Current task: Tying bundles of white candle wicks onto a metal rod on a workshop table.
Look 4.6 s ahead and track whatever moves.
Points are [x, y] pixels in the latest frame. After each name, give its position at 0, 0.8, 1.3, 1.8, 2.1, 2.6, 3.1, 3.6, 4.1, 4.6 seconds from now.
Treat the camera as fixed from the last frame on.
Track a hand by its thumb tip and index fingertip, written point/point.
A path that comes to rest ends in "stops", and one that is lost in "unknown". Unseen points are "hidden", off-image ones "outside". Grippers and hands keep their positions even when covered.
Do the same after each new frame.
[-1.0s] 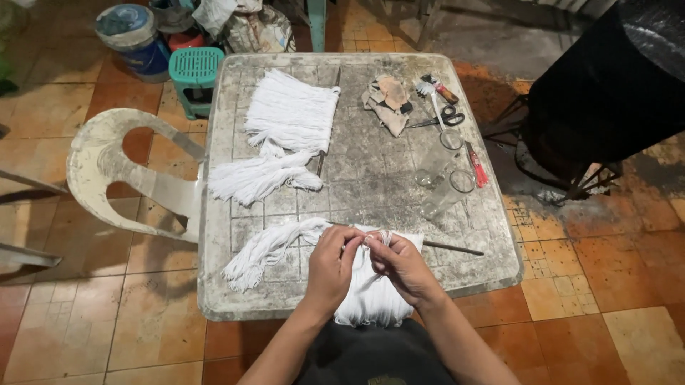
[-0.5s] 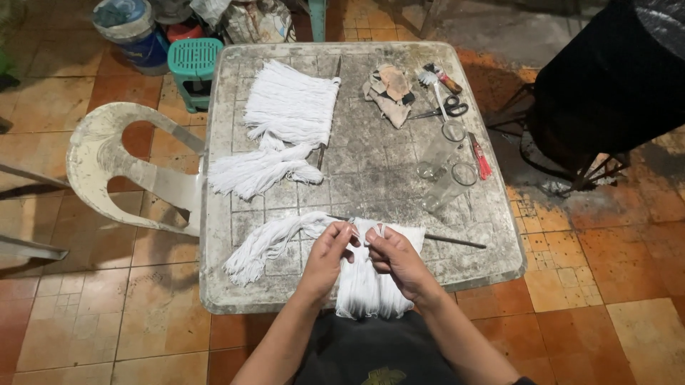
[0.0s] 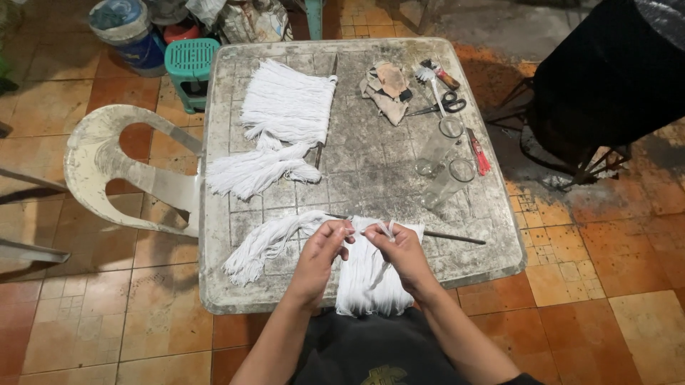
white wick strand: [377, 232] [372, 238] [369, 233] [392, 237] [364, 230] [346, 228] [347, 234] [394, 250] [390, 211] [347, 263]
left hand: [340, 227]/[349, 236] [359, 237]/[359, 238] [369, 247]/[352, 226] [324, 255]/[318, 261] [330, 231]/[329, 229] [337, 230]/[334, 229] [333, 224]/[336, 223] [330, 225]/[332, 221] [331, 242]/[340, 220] [279, 271]/[281, 266]
right hand: [365, 235]/[366, 233] [387, 217]/[355, 213] [387, 213]/[370, 205] [411, 214]/[403, 218] [365, 214]/[355, 222] [339, 221]/[356, 231] [343, 237]/[346, 239] [391, 256]/[399, 257] [400, 216]/[403, 213] [406, 252]/[413, 251]

